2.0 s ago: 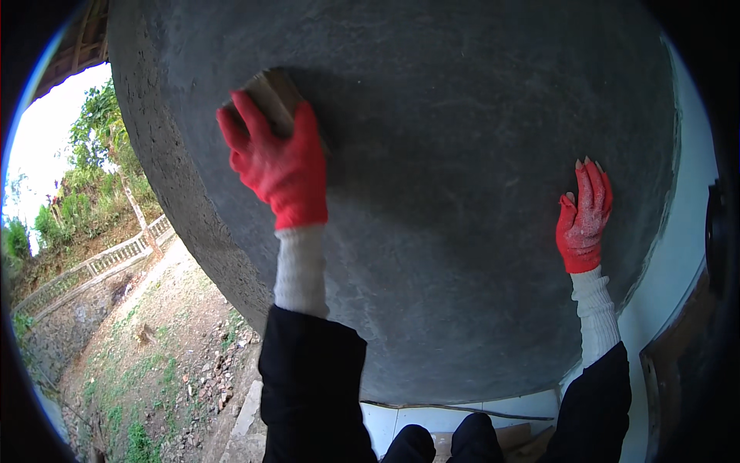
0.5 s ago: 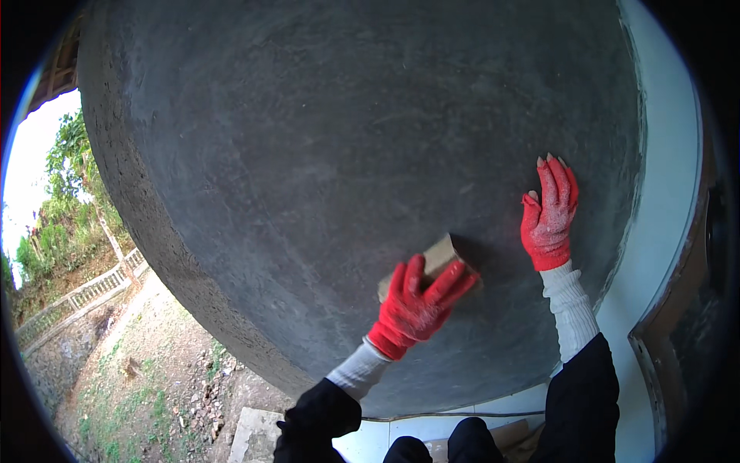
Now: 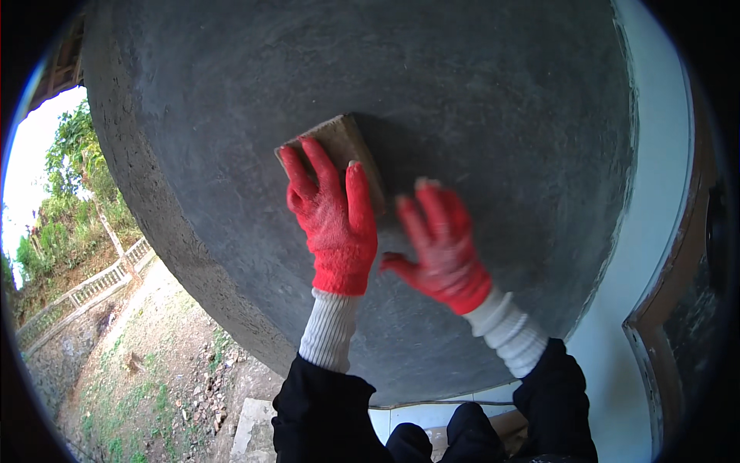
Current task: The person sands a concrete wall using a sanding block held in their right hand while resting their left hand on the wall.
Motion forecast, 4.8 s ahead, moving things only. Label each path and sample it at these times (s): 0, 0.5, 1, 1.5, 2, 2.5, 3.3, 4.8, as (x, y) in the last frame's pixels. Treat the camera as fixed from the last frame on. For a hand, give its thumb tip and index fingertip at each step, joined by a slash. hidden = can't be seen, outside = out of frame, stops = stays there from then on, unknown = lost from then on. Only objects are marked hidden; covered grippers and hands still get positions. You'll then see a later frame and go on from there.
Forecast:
wooden sanding block: (333, 168) (419, 107) (408, 115) (580, 52) (586, 50) outside (585, 11) (613, 177)
left hand: (356, 173)/(305, 144) (296, 200)/(260, 172) (293, 203)/(260, 182) (287, 204)/(258, 180) (282, 183)/(258, 154) (275, 187)/(251, 158) (282, 186)/(257, 155) (274, 189)/(250, 159)
right hand: (397, 246)/(409, 194) (424, 147)/(432, 83) (412, 159)/(417, 107) (555, 36)/(590, 28) (567, 36)/(598, 25) (460, 29)/outside outside (602, 175)/(630, 150)

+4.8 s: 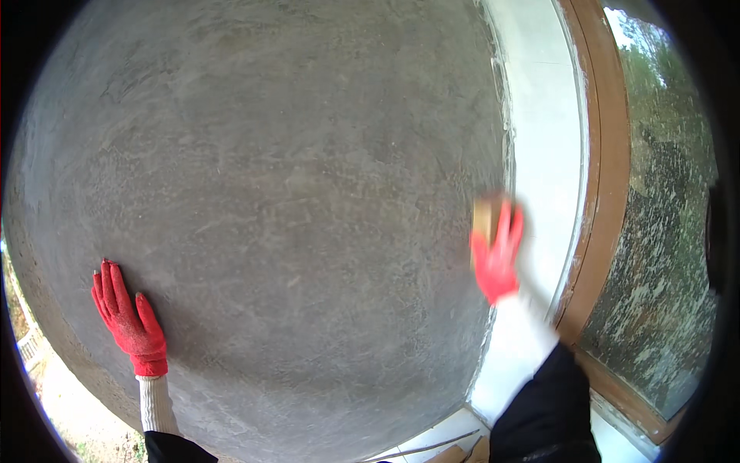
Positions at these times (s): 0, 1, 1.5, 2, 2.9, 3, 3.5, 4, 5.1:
wooden sanding block: (488, 229) (476, 215) (461, 290) (447, 123) (378, 332) (377, 332) (320, 278) (280, 59) (142, 234)
left hand: (135, 294)/(111, 263) (131, 292)/(109, 261) (135, 292)/(113, 260) (136, 291)/(114, 258) (145, 290)/(121, 258) (146, 290)/(122, 257) (149, 290)/(124, 257) (152, 289)/(127, 257) (168, 453)/(134, 429)
right hand: (476, 229)/(507, 196) (455, 235)/(485, 196) (441, 305)/(467, 273) (427, 137)/(465, 91) (375, 342)/(357, 326) (375, 350)/(350, 341) (336, 291)/(310, 264) (264, 105)/(266, 37) (171, 263)/(136, 238)

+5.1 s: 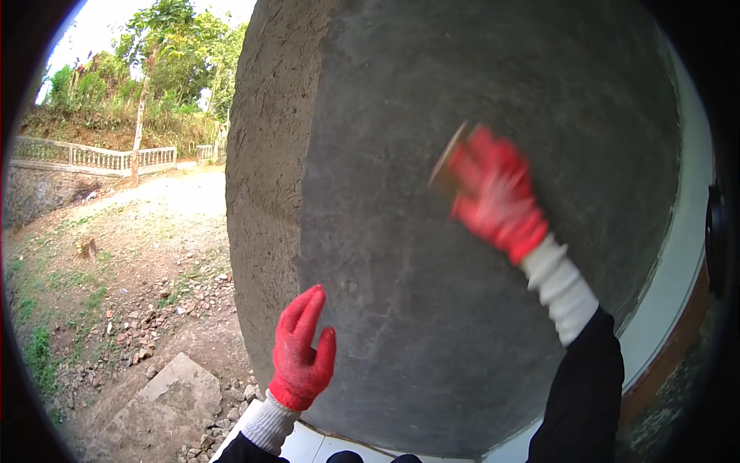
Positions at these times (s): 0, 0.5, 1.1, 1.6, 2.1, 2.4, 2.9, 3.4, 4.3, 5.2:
wooden sanding block: (465, 168) (387, 263) (336, 247) (338, 285) (475, 40) (416, 47) (438, 76) (656, 181) (561, 174) (646, 247)
left hand: (326, 335)/(320, 295) (331, 355)/(324, 318) (315, 373)/(304, 338) (311, 383)/(299, 353) (344, 356)/(333, 326) (424, 270)/(420, 232) (418, 238)/(406, 202) (419, 223)/(409, 185) (445, 205)/(441, 166) (453, 211)/(450, 172)
right hand: (468, 202)/(464, 168) (384, 280)/(357, 261) (338, 266)/(307, 245) (334, 287)/(305, 273) (445, 51)/(469, 24) (416, 69)/(421, 34) (456, 84)/(466, 58) (648, 160)/(670, 165) (567, 195)/(586, 168) (642, 231)/(663, 228)

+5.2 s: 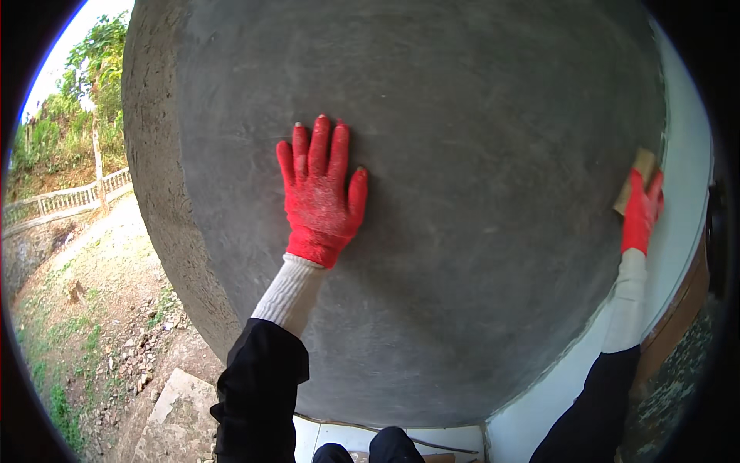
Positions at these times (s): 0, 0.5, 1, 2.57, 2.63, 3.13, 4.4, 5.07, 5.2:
wooden sanding block: (637, 183) (525, 151) (546, 138) (445, 231) (423, 249) (392, 227) (241, 246) (223, 179) (237, 235)
left hand: (356, 172)/(338, 124) (366, 174)/(347, 125) (372, 173)/(350, 123) (441, 306)/(419, 265) (439, 301)/(409, 264) (424, 246)/(353, 209) (276, 262)/(206, 236) (258, 221)/(193, 168) (280, 259)/(211, 206)
right hand: (630, 163)/(655, 159) (532, 182)/(538, 133) (528, 166)/(532, 114) (427, 265)/(455, 225) (414, 280)/(436, 245) (410, 297)/(415, 253) (508, 138)/(503, 113) (497, 161)/(495, 142) (490, 166)/(485, 147)

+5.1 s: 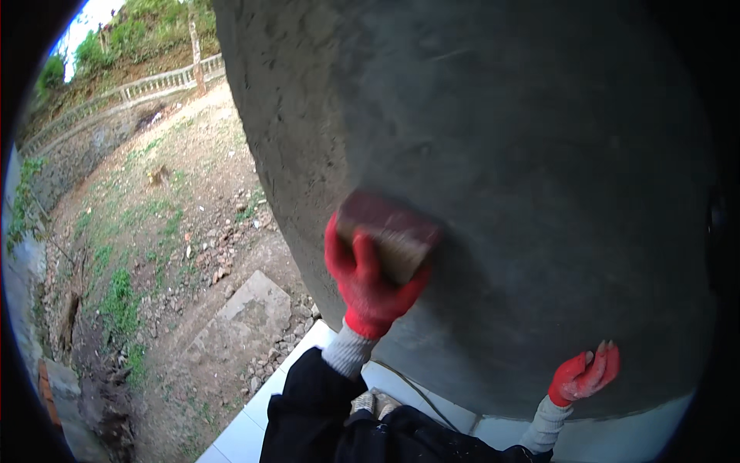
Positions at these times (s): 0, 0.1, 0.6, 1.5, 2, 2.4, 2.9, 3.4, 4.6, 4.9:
wooden sanding block: (387, 237) (393, 302) (464, 302) (493, 310) (588, 365) (617, 408) (601, 376) (568, 396) (392, 440) (381, 448)
left hand: (411, 276)/(362, 242) (419, 314)/(379, 291) (456, 340)/(432, 284) (437, 276)/(453, 242) (446, 261)/(450, 220) (520, 294)/(546, 267) (556, 309)/(588, 285) (541, 337)/(571, 306) (402, 434)/(392, 434) (397, 434)/(388, 433)
right hand: (593, 354)/(604, 341) (587, 353)/(596, 341) (435, 354)/(466, 339) (468, 310)/(520, 322) (560, 352)/(598, 375) (623, 394)/(625, 417) (582, 357)/(610, 393) (565, 389)/(581, 406) outside outside

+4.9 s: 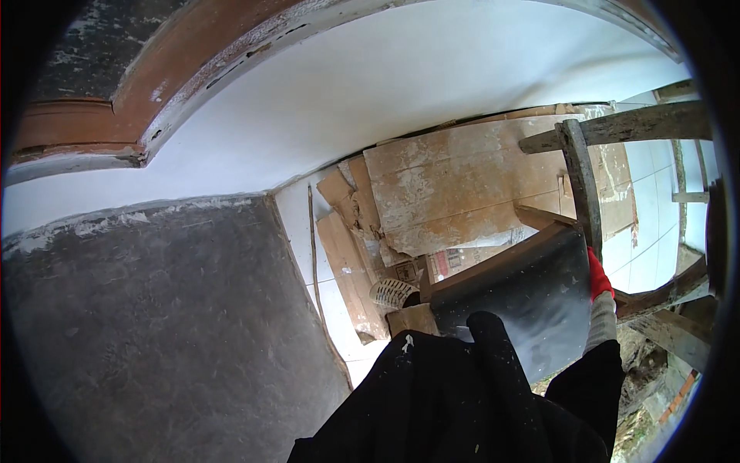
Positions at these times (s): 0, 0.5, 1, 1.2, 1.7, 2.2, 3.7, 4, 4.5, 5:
wooden sanding block: (412, 323) (414, 323) (251, 384) (133, 442) hidden hidden hidden hidden hidden hidden
wooden stool with black seat: (516, 308) (538, 313) (538, 313) (538, 313) hidden hidden hidden hidden hidden hidden
left hand: (369, 344)/(384, 333) (368, 350)/(379, 336) (228, 380)/(227, 339) outside/(129, 451) unknown
right hand: (591, 247)/(576, 251) (522, 279)/(540, 246) (227, 421)/(208, 356) (116, 452)/(97, 382) unknown

